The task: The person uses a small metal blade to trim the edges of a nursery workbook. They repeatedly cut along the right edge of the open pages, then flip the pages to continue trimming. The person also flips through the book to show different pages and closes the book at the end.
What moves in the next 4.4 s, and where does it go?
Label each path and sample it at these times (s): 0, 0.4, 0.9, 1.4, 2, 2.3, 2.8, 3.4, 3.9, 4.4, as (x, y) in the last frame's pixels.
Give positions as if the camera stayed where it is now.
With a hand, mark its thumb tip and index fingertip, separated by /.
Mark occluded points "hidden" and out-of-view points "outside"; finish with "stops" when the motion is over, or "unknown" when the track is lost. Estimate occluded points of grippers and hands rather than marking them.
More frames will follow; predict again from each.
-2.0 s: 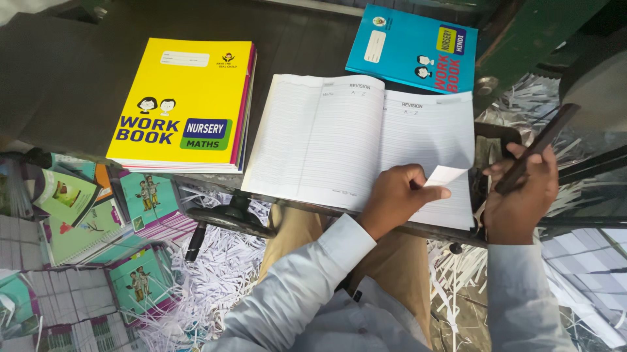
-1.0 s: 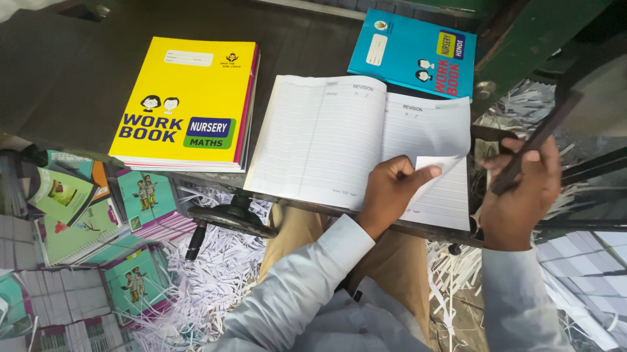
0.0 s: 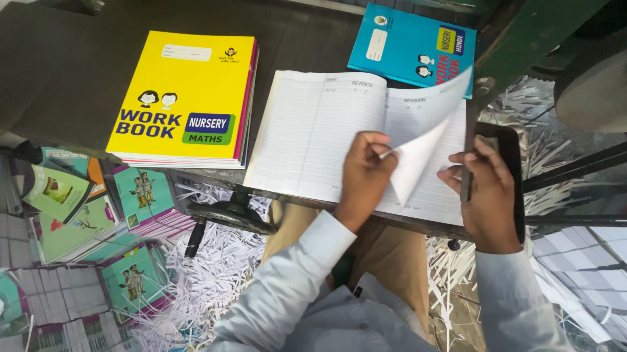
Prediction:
dark flat metal blade: (468, 152) (444, 159) (428, 163) (409, 154) (386, 157) (387, 139) (390, 108) (394, 92) (395, 109) (394, 139)
left hand: (395, 157)/(387, 144) (327, 161)/(334, 148) (294, 177)/(297, 169) (332, 187)/(293, 178) (333, 187)/(323, 165) stops
right hand: (472, 156)/(468, 140) (443, 167)/(442, 150) (429, 172)/(427, 162) (411, 172)/(410, 143) (393, 172)/(375, 151) (393, 153)/(377, 130) (393, 123)/(384, 100) (395, 107)/(389, 84) (404, 118)/(390, 102) (403, 151)/(387, 133)

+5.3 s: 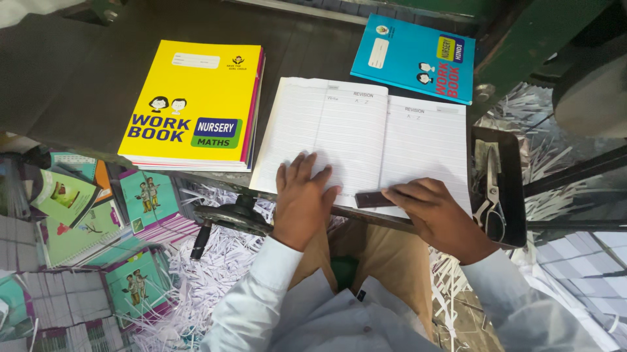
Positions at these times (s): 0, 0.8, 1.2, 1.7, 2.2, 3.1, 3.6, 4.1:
dark flat metal blade: (395, 198) (462, 155) (492, 142) (533, 127) (486, 147) (446, 154) (440, 153) (400, 152)
left hand: (337, 190)/(328, 169) (441, 236)/(432, 207) (434, 218)/(433, 202) (428, 191)/(420, 194) (423, 174)/(411, 179) (326, 148)/(321, 121) (304, 177)/(307, 167) (312, 183)/(315, 166)
right hand: (413, 217)/(386, 192) (468, 163)/(461, 140) (500, 149)/(497, 124) (540, 141)/(543, 118) (490, 151)/(495, 132) (440, 167)/(453, 139) (433, 172)/(438, 145) (408, 172)/(398, 148)

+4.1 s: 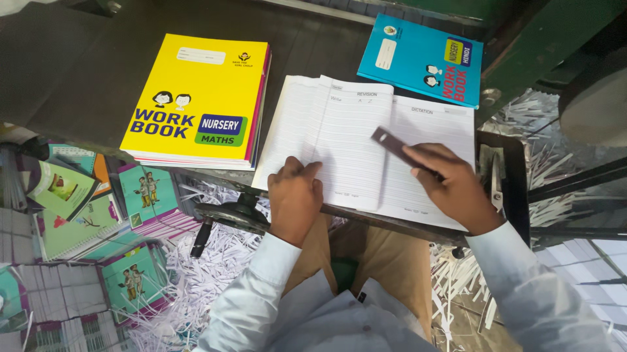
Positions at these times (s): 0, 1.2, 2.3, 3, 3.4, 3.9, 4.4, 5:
dark flat metal blade: (407, 154) (398, 127) (398, 106) (399, 140) (395, 172) (393, 203) (398, 200) (447, 156)
left hand: (316, 182)/(320, 165) (318, 185)/(323, 166) (316, 184)/(323, 166) (330, 181)/(322, 166) (330, 180)/(321, 164) (330, 179)/(321, 164) (334, 181)/(325, 171) (406, 216)/(405, 198)
right hand: (414, 173)/(405, 149) (409, 142)/(394, 128) (412, 121)/(397, 107) (412, 155)/(396, 136) (411, 187)/(391, 171) (418, 227)/(389, 202) (414, 214)/(397, 197) (460, 175)/(452, 153)

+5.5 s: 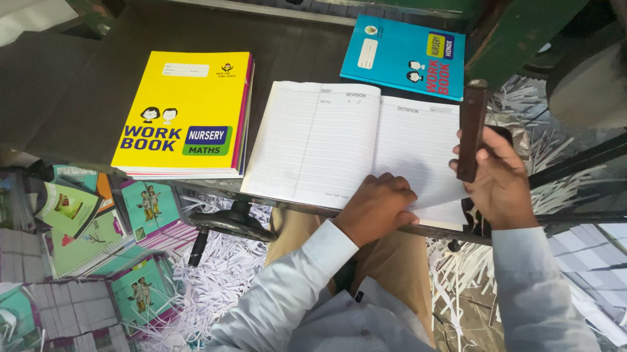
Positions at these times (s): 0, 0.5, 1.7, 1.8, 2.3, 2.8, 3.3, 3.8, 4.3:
dark flat metal blade: (471, 133) (503, 124) (461, 175) (462, 185) (442, 202) (429, 195) (413, 198) (408, 195) (383, 174)
left hand: (415, 222)/(410, 204) (422, 203)/(411, 204) (413, 198)/(410, 190) (414, 194)/(408, 187) (405, 181)/(400, 136) (349, 159)/(347, 132) (324, 185)/(301, 169) (337, 194)/(300, 170) (333, 200)/(341, 176)
right hand: (483, 154)/(476, 127) (506, 145)/(506, 118) (484, 187)/(462, 166) (486, 194)/(457, 178) (462, 210)/(435, 191) (445, 204)/(427, 188) (428, 209)/(411, 194) (420, 205)/(404, 190) (398, 189)/(376, 173)

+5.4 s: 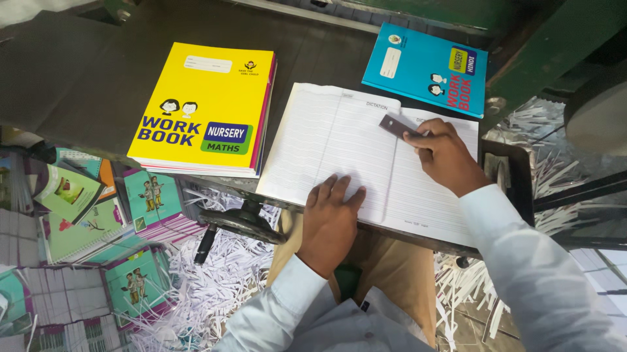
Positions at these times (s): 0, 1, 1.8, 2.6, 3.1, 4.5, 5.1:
dark flat metal blade: (410, 134) (414, 105) (405, 135) (395, 194) (394, 217) (479, 164) (418, 175)
open lined workbook: (380, 163) (380, 164) (380, 164) (381, 162) (383, 163) (396, 170) (382, 164)
left hand: (351, 213)/(362, 189) (349, 212)/(361, 190) (370, 224)/(362, 189) (370, 221)/(350, 191) (366, 222)/(347, 177) (399, 184)/(393, 144) (326, 190)/(328, 175)
right hand: (419, 150)/(403, 137) (423, 121)/(410, 107) (420, 146)/(406, 133) (409, 208)/(394, 191) (420, 236)/(391, 215) (483, 181)/(487, 158) (425, 190)/(421, 169)

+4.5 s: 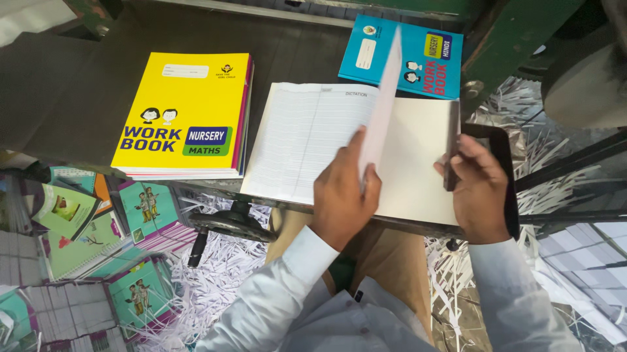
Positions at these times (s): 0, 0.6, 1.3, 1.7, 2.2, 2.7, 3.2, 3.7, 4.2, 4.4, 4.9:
dark flat metal blade: (452, 145) (394, 160) (381, 146) (382, 125) (384, 104) (383, 102) (374, 142) (370, 188) (378, 185) (390, 170) (411, 158)
open lined workbook: (364, 154) (357, 151) (354, 149) (352, 150) (351, 150) (351, 150) (351, 149) (354, 152) stops
left hand: (369, 168)/(359, 129) (304, 180)/(306, 166) (301, 186)/(303, 173) (302, 187)/(304, 174) (302, 186)/(303, 173) (301, 188)/(303, 173) (301, 188)/(301, 172) (300, 188)/(303, 174) (264, 198)/(229, 182) (249, 199)/(225, 189) (239, 199)/(234, 185)
right hand: (457, 160)/(459, 138) (402, 173)/(396, 153) (397, 166)/(373, 153) (395, 142)/(376, 132) (396, 120)/(379, 112) (399, 120)/(381, 105) (389, 154)/(370, 142) (394, 208)/(364, 192) (392, 197)/(378, 181) (401, 185)/(395, 168) (420, 174)/(416, 154)

